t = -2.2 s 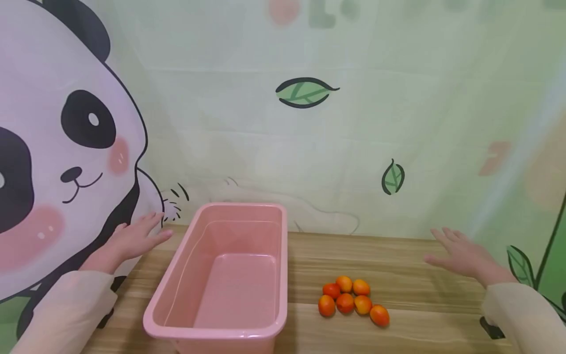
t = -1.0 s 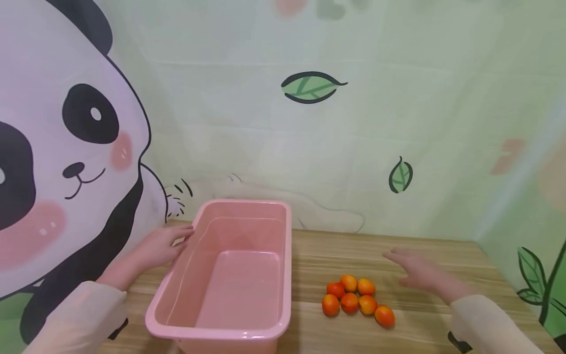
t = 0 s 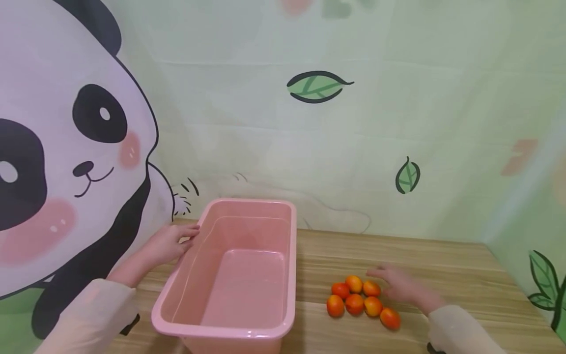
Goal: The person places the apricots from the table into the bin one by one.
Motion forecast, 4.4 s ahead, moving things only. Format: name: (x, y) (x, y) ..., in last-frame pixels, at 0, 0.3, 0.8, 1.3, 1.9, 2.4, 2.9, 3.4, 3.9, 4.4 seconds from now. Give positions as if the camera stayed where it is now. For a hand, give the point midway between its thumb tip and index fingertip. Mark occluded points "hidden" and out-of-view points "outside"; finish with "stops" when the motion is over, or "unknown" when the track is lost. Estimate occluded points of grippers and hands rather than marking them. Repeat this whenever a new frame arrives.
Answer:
orange apricot: (371, 289) (371, 289) (372, 288) (377, 285) (380, 272) (371, 263) (356, 255) (333, 243) (300, 240) (269, 251)
right hand: (366, 275) (362, 277) (362, 280) (364, 276) (369, 266) (359, 259) (348, 250) (326, 239) (297, 237) (271, 247)

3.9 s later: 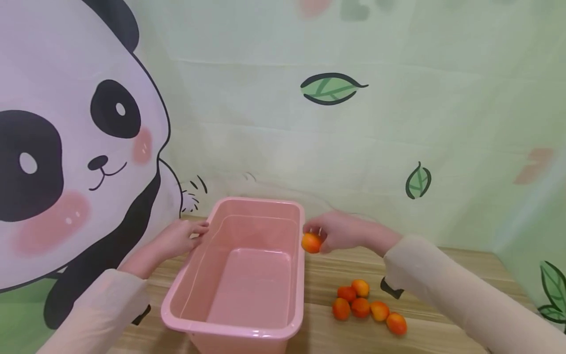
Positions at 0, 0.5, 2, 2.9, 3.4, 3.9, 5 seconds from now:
orange apricot: (311, 242) (280, 251) (224, 267) (232, 311) stops
right hand: (307, 239) (280, 247) (227, 266) (225, 272) (253, 248) (296, 231) (342, 261)

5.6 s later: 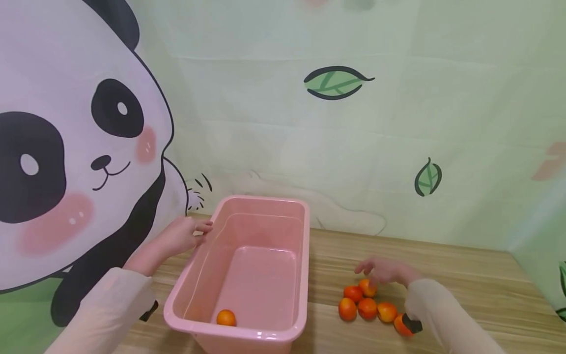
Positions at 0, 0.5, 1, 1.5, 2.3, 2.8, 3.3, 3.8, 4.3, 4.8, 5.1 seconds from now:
yellow-orange apricot with red patch: (367, 288) (367, 288) (367, 286) (370, 281) (367, 264) (361, 256) (346, 250) (324, 248) (301, 250) (282, 253) (274, 261)
right hand: (354, 273) (355, 279) (356, 280) (359, 274) (356, 257) (352, 250) (340, 245) (319, 243) (298, 244) (281, 248) (273, 255)

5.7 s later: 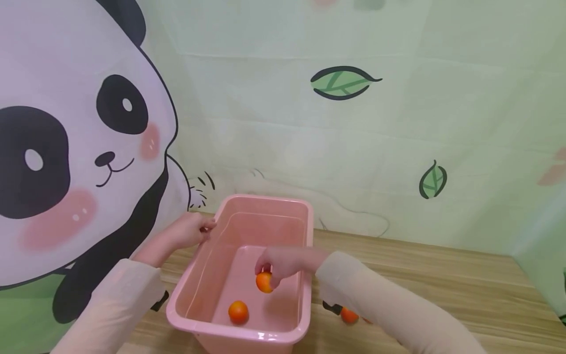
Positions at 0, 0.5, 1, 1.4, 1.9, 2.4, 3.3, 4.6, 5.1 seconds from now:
yellow-orange apricot with red patch: (265, 282) (268, 293) (264, 324) stops
right hand: (262, 274) (264, 286) (268, 262) (294, 238) (321, 244) (336, 260) (346, 276) (342, 288) (342, 281)

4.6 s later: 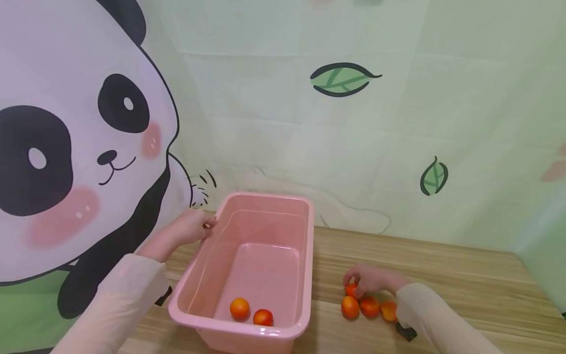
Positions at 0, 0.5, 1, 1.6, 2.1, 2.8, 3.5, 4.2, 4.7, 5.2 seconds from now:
red-orange apricot: (353, 291) (355, 285) (357, 274) (356, 259) (345, 244) (323, 232) (291, 243) (268, 266) (261, 275) (266, 282)
right hand: (343, 284) (343, 278) (345, 267) (344, 253) (334, 238) (313, 228) (285, 239) (262, 262) (255, 271) (260, 276)

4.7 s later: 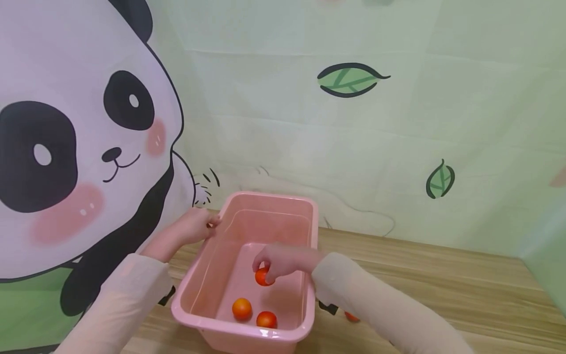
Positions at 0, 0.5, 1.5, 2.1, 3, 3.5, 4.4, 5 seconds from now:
red-orange apricot: (264, 276) (270, 283) (276, 312) stops
orange apricot: (352, 317) (352, 317) (352, 317) (352, 317) (352, 317) (352, 317) (354, 310) (352, 294)
right hand: (259, 271) (263, 277) (289, 241) (327, 247) (338, 284) (339, 293) (342, 300) (343, 286)

